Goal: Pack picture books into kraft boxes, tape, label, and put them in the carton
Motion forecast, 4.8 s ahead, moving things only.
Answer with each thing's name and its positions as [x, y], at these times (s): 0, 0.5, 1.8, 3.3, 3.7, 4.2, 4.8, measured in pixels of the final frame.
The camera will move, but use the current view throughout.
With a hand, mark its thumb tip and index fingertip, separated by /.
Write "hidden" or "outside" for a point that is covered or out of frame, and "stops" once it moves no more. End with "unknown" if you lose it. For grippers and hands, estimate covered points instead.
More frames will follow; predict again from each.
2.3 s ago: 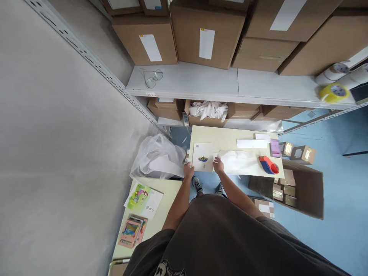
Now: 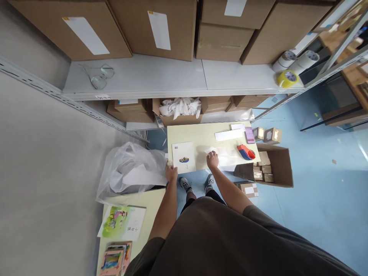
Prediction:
white picture book: [183, 157] [184, 157] [206, 153] stops
white foam wrapping sheet: [219, 158] [216, 158] [215, 163] [214, 161] [207, 162] stops
left hand: [176, 167]/[173, 166] [178, 167]/[173, 166] [217, 168]/[218, 163] [202, 166]/[201, 158] stops
right hand: [208, 156]/[207, 154] [200, 164]/[201, 157] [230, 154]/[226, 152] unknown

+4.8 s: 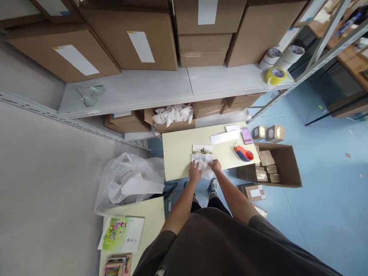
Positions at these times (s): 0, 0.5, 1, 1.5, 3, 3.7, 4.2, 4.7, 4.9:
white picture book: [202, 156] [176, 145] [169, 141] [175, 143] stops
white foam wrapping sheet: [203, 165] [177, 152] [170, 147] [178, 149] stops
left hand: [200, 171]/[199, 162] [176, 159]/[174, 150] [170, 154]/[166, 147] [167, 153]/[163, 145] [169, 181]/[157, 174] outside outside outside outside
right hand: [208, 163]/[213, 159] [180, 152]/[183, 146] [173, 150]/[174, 142] [181, 152]/[181, 142] [190, 156]/[183, 146] [162, 250]/[145, 250] outside outside outside

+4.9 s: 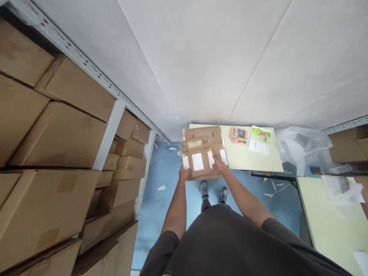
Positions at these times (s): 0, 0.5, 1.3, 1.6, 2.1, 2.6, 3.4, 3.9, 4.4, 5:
kraft box with cross-shaped white label: [209, 153] [213, 151] [213, 150] [213, 148] [218, 148] [221, 147] [216, 149] [217, 151] [217, 151] hidden
small flattened kraft box with old tape: [197, 156] [202, 153] [201, 154] [202, 152] [205, 152] [206, 154] [199, 153] stops
left hand: [189, 168]/[186, 165] [194, 163]/[189, 158] [191, 164]/[187, 158] [194, 164]/[187, 158] [207, 160]/[205, 149] [211, 166]/[208, 153] [205, 167]/[202, 154] stops
right hand: [213, 165]/[212, 156] [216, 166]/[215, 158] [226, 157]/[226, 154] [226, 154]/[225, 152] [230, 150]/[229, 149] [233, 151]/[232, 148] [228, 153]/[228, 149] [226, 153]/[228, 150] [224, 153]/[226, 150] unknown

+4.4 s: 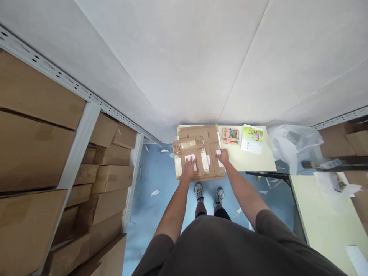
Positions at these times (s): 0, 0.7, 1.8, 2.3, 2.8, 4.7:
kraft box with cross-shaped white label: [209, 153] hidden [209, 152] [233, 135] [275, 147] outside
left hand: [197, 172]/[196, 159] [198, 173]/[196, 158] [197, 171]/[195, 157] [205, 155]/[202, 146] [237, 149]/[234, 142] outside

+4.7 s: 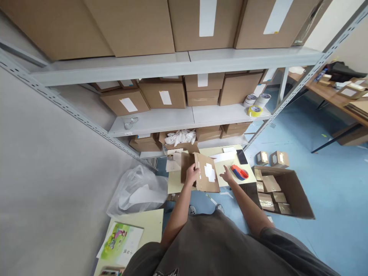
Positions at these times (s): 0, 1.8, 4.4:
kraft box with cross-shaped white label: [201, 170] [207, 171] [209, 171]
left hand: [200, 169]/[200, 165] [191, 169]/[190, 166] [201, 178]/[194, 167]
right hand: [218, 175]/[218, 165] [219, 160]/[220, 159] unknown

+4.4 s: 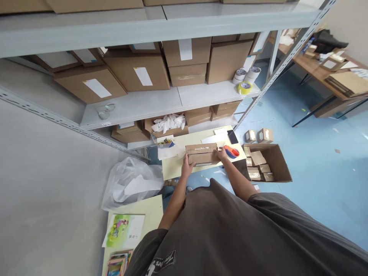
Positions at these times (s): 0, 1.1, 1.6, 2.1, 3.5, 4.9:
red and blue tape dispenser: [231, 152] [237, 144] [238, 147] [236, 145] [210, 148] [219, 147]
left hand: [195, 162]/[187, 153] [197, 159]/[189, 150] [200, 161]/[190, 151] [201, 161]/[191, 151] [197, 144]/[200, 148] [183, 150]/[183, 153]

